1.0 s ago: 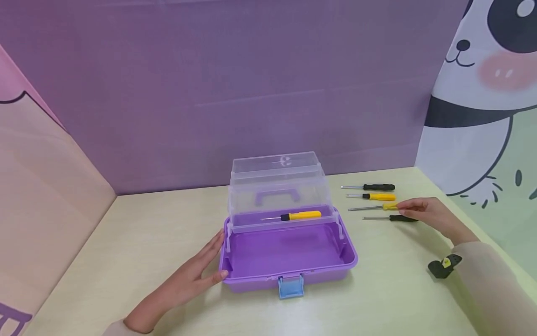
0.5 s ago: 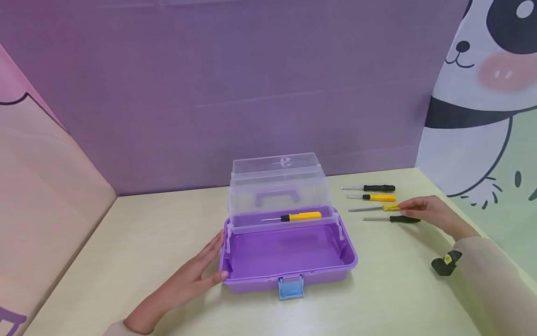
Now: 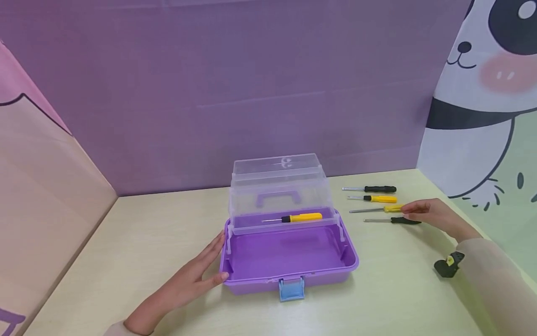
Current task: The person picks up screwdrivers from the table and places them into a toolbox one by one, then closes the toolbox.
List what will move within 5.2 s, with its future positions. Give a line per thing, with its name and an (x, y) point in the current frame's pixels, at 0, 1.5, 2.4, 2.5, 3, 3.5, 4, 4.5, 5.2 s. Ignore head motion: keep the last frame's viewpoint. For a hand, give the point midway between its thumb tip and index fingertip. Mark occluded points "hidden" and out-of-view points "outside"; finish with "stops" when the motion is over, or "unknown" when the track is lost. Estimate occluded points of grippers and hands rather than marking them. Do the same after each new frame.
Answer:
right hand: (391, 212) (395, 219) stops

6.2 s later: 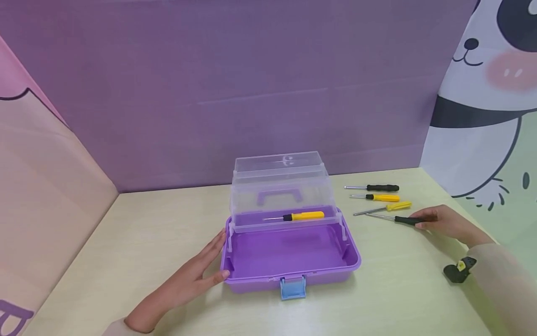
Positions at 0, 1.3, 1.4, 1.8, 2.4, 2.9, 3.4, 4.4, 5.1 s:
black-handled screwdriver: (397, 219) (391, 218) (390, 218) (389, 214) (385, 210) (383, 207) (379, 205) (375, 204) (370, 202)
right hand: (401, 222) (394, 220) (393, 220) (393, 216) (389, 213) (390, 210) (386, 206) (383, 205) (378, 204)

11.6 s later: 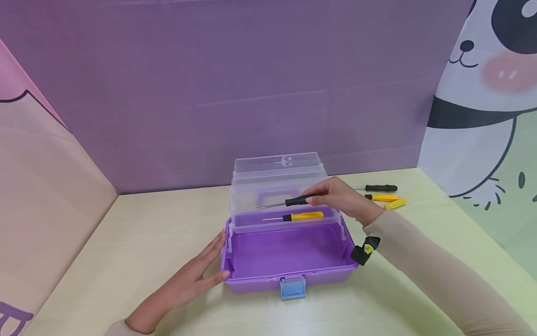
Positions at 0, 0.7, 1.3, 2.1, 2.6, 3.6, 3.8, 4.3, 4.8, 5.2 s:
black-handled screwdriver: (289, 203) (283, 203) (281, 207) (280, 208) (279, 211) stops
right hand: (297, 198) (291, 198) (288, 201) (287, 204) (287, 207) (286, 209) (286, 209) (286, 209) (289, 204) (293, 203)

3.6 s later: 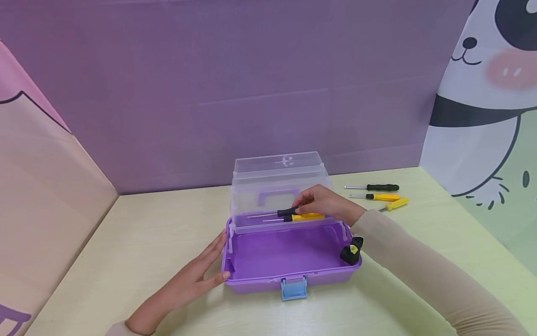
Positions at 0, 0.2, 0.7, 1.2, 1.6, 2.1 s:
right hand: (287, 209) (287, 209) (287, 209) (290, 204) (294, 203) (300, 203)

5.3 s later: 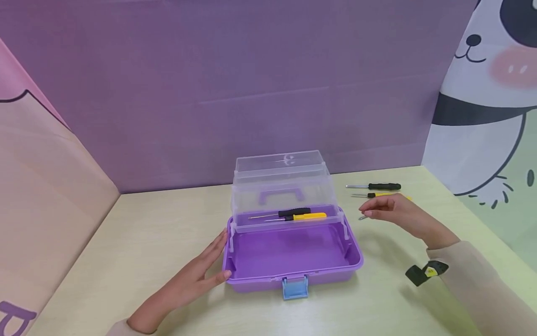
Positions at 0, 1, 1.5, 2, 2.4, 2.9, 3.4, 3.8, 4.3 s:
right hand: (353, 212) (364, 211) (372, 205) (379, 203) (387, 200) (393, 196) stops

